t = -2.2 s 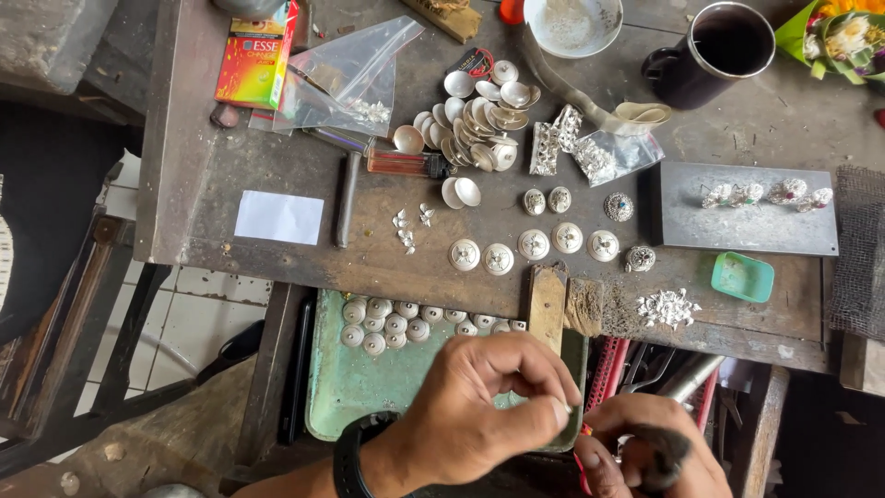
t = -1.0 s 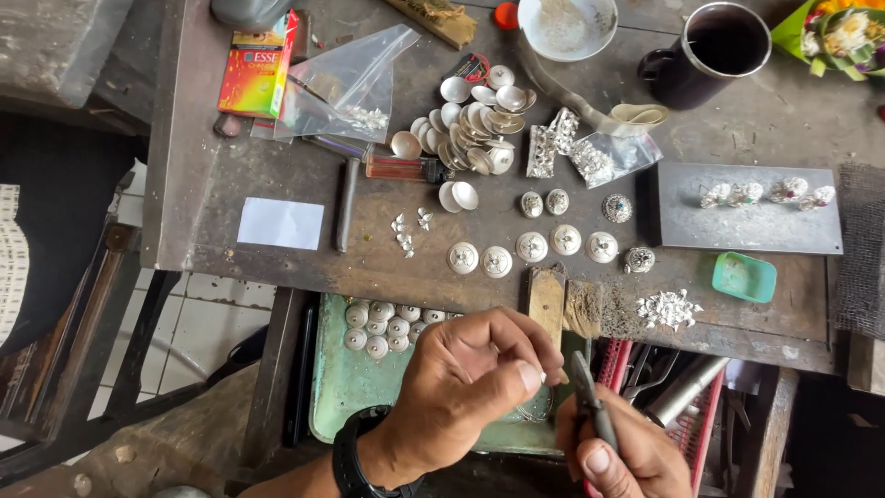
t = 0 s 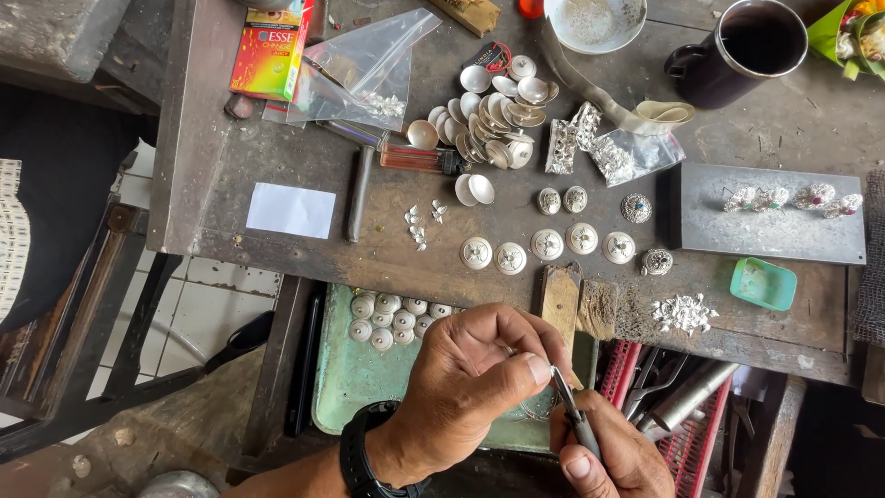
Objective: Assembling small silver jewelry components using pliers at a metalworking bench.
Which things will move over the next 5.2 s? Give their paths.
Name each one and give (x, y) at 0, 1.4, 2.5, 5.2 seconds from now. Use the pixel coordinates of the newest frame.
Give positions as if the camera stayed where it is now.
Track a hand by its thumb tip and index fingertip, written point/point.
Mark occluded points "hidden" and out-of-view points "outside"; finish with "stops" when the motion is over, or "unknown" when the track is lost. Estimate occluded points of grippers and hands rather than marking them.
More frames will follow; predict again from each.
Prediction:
small pliers with red handles: (575, 414) (695, 414) (703, 469) hidden
tiny silver jewelry piece: (552, 369) (603, 423) (630, 425) hidden
left hand: (544, 366)/(539, 377) (596, 414)/(601, 426) (612, 407)/(631, 424) (461, 243)/(464, 247)
right hand: (567, 452)/(556, 455) (614, 432)/(661, 464) (649, 420)/(670, 442) (637, 391)/(657, 371)

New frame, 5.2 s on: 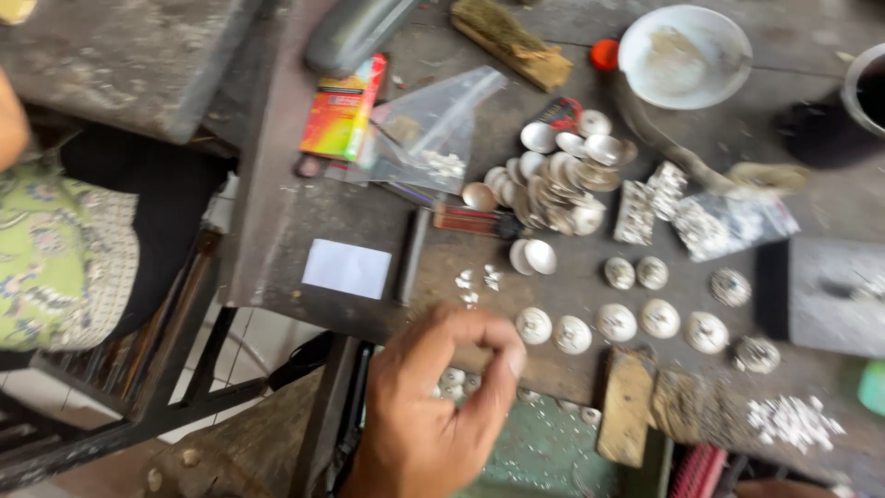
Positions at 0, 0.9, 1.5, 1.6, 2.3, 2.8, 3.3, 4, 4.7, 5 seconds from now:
tiny silver jewelry piece: hidden outside outside outside (607, 489) (607, 492) (609, 495) outside outside outside
left hand: (511, 350)/(514, 355) outside outside outside outside outside outside outside outside outside
right hand: outside/(750, 486) outside outside outside outside outside outside outside outside outside

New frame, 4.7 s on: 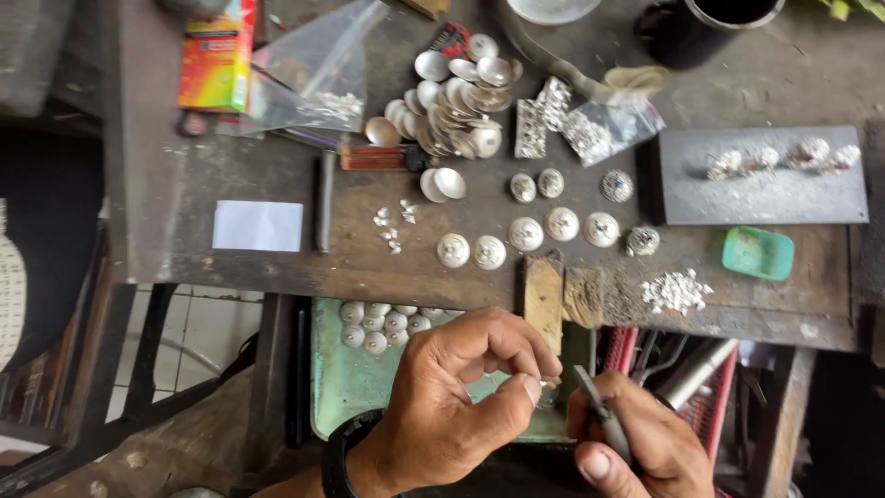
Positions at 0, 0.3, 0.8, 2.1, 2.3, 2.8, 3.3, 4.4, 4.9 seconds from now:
small pliers with red handles: (602, 412) (562, 405) (560, 403) (654, 442) (657, 433) (650, 429) (620, 395) (561, 399) (566, 399)
tiny silver jewelry piece: (543, 385) (522, 365) (519, 364) (599, 425) (599, 417) hidden hidden (518, 361) (519, 361)
left hand: (534, 384)/(532, 392) (510, 367)/(501, 374) (509, 365)/(497, 373) (604, 423)/(585, 427) (597, 417)/(588, 422) (586, 406)/(580, 421) (539, 368)/(540, 380) (504, 361)/(494, 368) (504, 361)/(492, 369)
right hand: (578, 449)/(573, 438) (560, 442)/(531, 421) (558, 440)/(538, 428) (584, 403)/(606, 447) (590, 396)/(638, 454) (619, 388)/(637, 450) (588, 418)/(584, 430) (560, 421)/(533, 430) (562, 430)/(552, 436)

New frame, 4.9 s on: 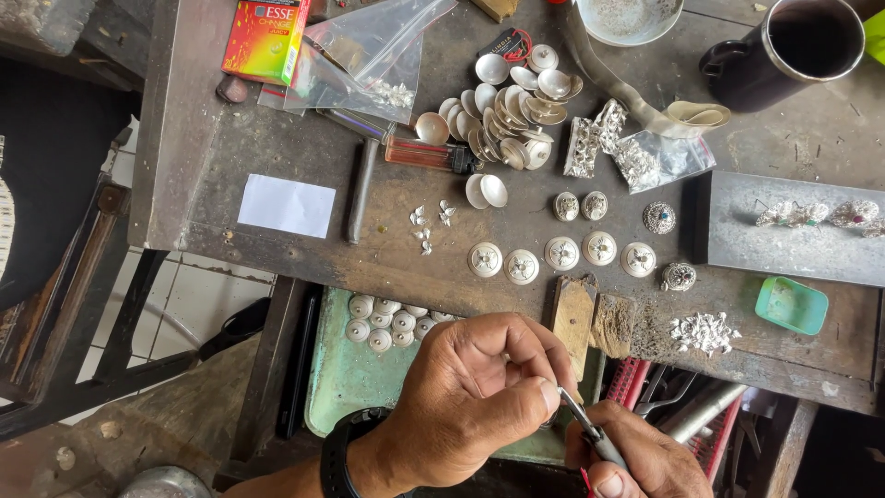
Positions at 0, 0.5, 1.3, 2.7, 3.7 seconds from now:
small pliers with red handles: (595, 433) (604, 437) (594, 437) (628, 455) outside
tiny silver jewelry piece: (559, 390) (562, 393) (571, 391) (580, 411) hidden
left hand: (556, 392)/(542, 399) (558, 396)/(550, 403) (568, 393)/(563, 400) (574, 414)/(570, 425) (620, 452)/(635, 461)
right hand: (595, 468)/(571, 468) (602, 469)/(590, 476) (600, 471)/(566, 484) (611, 478)/(590, 480) (642, 458)/(657, 471)

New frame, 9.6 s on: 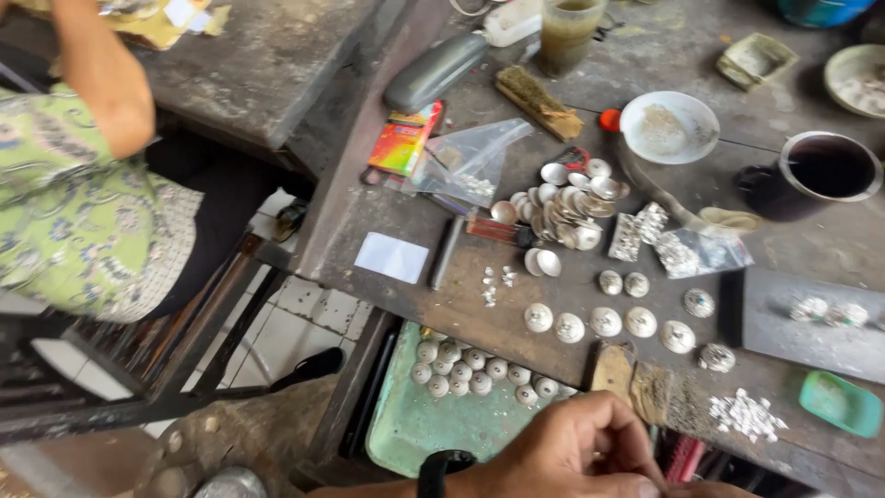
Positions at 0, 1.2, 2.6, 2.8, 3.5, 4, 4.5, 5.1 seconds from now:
small pliers with red handles: hidden outside (617, 467) (619, 468) (622, 472) (628, 488) (676, 489) outside
tiny silver jewelry piece: hidden (681, 490) (598, 417) (598, 417) (599, 419) (599, 426) (602, 426) hidden
left hand: (651, 491)/(644, 458) (670, 488)/(671, 494) (589, 412)/(577, 413) (588, 411)/(578, 412) (590, 411)/(576, 413) (589, 412)/(578, 413) (589, 426)/(582, 430) (626, 487)/outside
right hand: outside/(704, 496) outside (612, 492)/(592, 496) (613, 492)/(591, 492) (614, 493)/outside outside outside (661, 485)/outside

